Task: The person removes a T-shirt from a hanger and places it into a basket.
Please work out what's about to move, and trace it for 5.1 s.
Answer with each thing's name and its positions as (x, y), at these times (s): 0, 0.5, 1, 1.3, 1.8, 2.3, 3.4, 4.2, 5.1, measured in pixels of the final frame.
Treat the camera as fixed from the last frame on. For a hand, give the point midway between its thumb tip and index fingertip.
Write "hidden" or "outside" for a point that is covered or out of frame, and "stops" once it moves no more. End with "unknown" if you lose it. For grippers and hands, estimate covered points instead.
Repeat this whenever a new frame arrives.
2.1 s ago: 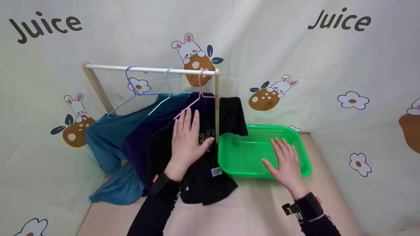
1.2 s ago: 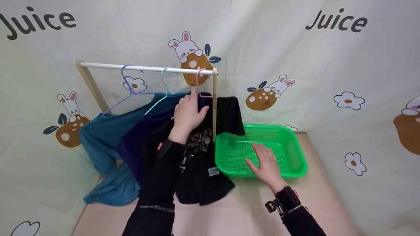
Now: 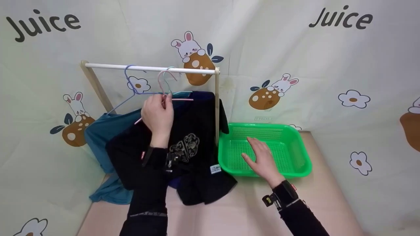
black T-shirt: (182, 149) (178, 156) (177, 158) (179, 158) (190, 158) (197, 160) (204, 158) (213, 171) (215, 176)
pink hanger: (166, 101) (165, 119) (158, 125) (163, 124) (183, 125) (191, 126) (188, 127) (205, 128) (189, 122)
left hand: (165, 101) (163, 120) (154, 126) (160, 123) (182, 123) (191, 123) (177, 125) (192, 121) (172, 115)
right hand: (242, 148) (240, 145) (242, 144) (240, 138) (239, 134) (252, 136) (280, 134) (256, 152) (244, 184)

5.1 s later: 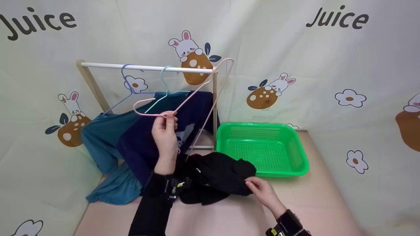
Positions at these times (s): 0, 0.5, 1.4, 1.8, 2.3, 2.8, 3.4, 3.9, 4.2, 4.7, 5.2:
black T-shirt: (213, 176) (211, 178) (211, 182) (208, 180) stops
pink hanger: (187, 121) (183, 121) (173, 122) (181, 110) (187, 102) (192, 107) stops
left hand: (170, 114) (167, 112) (161, 115) (178, 99) (187, 88) (194, 93) (190, 98) (192, 112) (193, 123) (187, 139) (180, 149)
right hand: (242, 183) (241, 185) (252, 186) (257, 181) (255, 180) (246, 175) (217, 180) (207, 188) (208, 191) (211, 194) (219, 192)

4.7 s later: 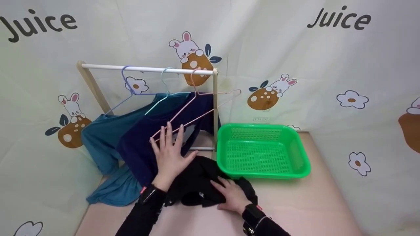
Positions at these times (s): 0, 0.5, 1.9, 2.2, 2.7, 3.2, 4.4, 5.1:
black T-shirt: (205, 182) (206, 185) (241, 143) (268, 137) (272, 151) stops
navy T-shirt: (151, 136) (151, 136) (151, 136) (151, 136) (151, 136) (151, 136) (151, 136) (170, 136)
left hand: (188, 141) (180, 150) (178, 154) (174, 151) (172, 146) (167, 129) (169, 99) (168, 94)
right hand: (211, 196) (220, 194) (260, 133) (285, 127) (295, 139) (292, 148) (272, 164) (263, 168)

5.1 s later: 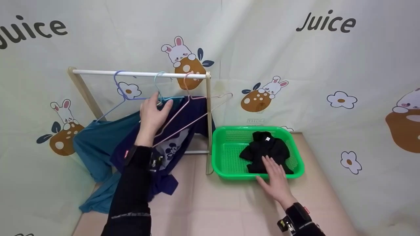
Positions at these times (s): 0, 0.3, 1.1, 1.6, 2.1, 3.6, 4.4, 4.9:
navy T-shirt: (159, 143) (158, 141) (151, 149) (152, 159) (154, 168) (170, 167) (184, 173) (190, 176)
light turquoise hanger: (159, 102) (153, 99) (145, 113) (142, 132) (144, 149) (170, 174) (178, 170) (177, 166)
left hand: (161, 98) (152, 95) (145, 113) (141, 131) (142, 149) (173, 174) (179, 168) (168, 166)
right hand: (257, 169) (257, 170) (253, 171) (254, 172) (251, 172) (226, 171) (237, 172) (255, 165)

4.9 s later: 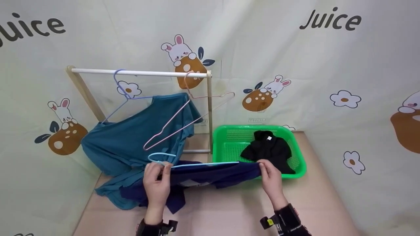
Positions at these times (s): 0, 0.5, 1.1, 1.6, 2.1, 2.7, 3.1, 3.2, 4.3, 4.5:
navy T-shirt: (190, 178) (191, 181) (193, 189) (189, 190) stops
light turquoise hanger: (177, 167) (187, 167) (191, 168) (203, 157) (194, 141) (141, 128) (129, 128) (132, 128) (162, 109) (165, 111)
left hand: (168, 167) (175, 164) (183, 163) (196, 149) (180, 137) (121, 124) (115, 119) (118, 118) (158, 97) (162, 101)
right hand: (256, 165) (252, 168) (250, 170) (254, 168) (254, 168) (253, 168) (247, 170) (244, 172) (210, 200) (210, 202)

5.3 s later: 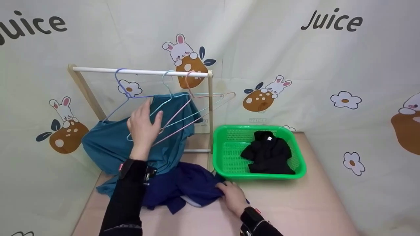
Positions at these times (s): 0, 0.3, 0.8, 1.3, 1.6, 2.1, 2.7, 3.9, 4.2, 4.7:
navy T-shirt: (185, 186) (185, 185) (184, 184) (192, 179) (207, 168) (241, 132) (252, 147) (249, 150) stops
left hand: (153, 108) (147, 115) (138, 120) (133, 124) unknown
right hand: (217, 193) (217, 189) (212, 181) (216, 156) (227, 139) (271, 99) (263, 125) (257, 165) stops

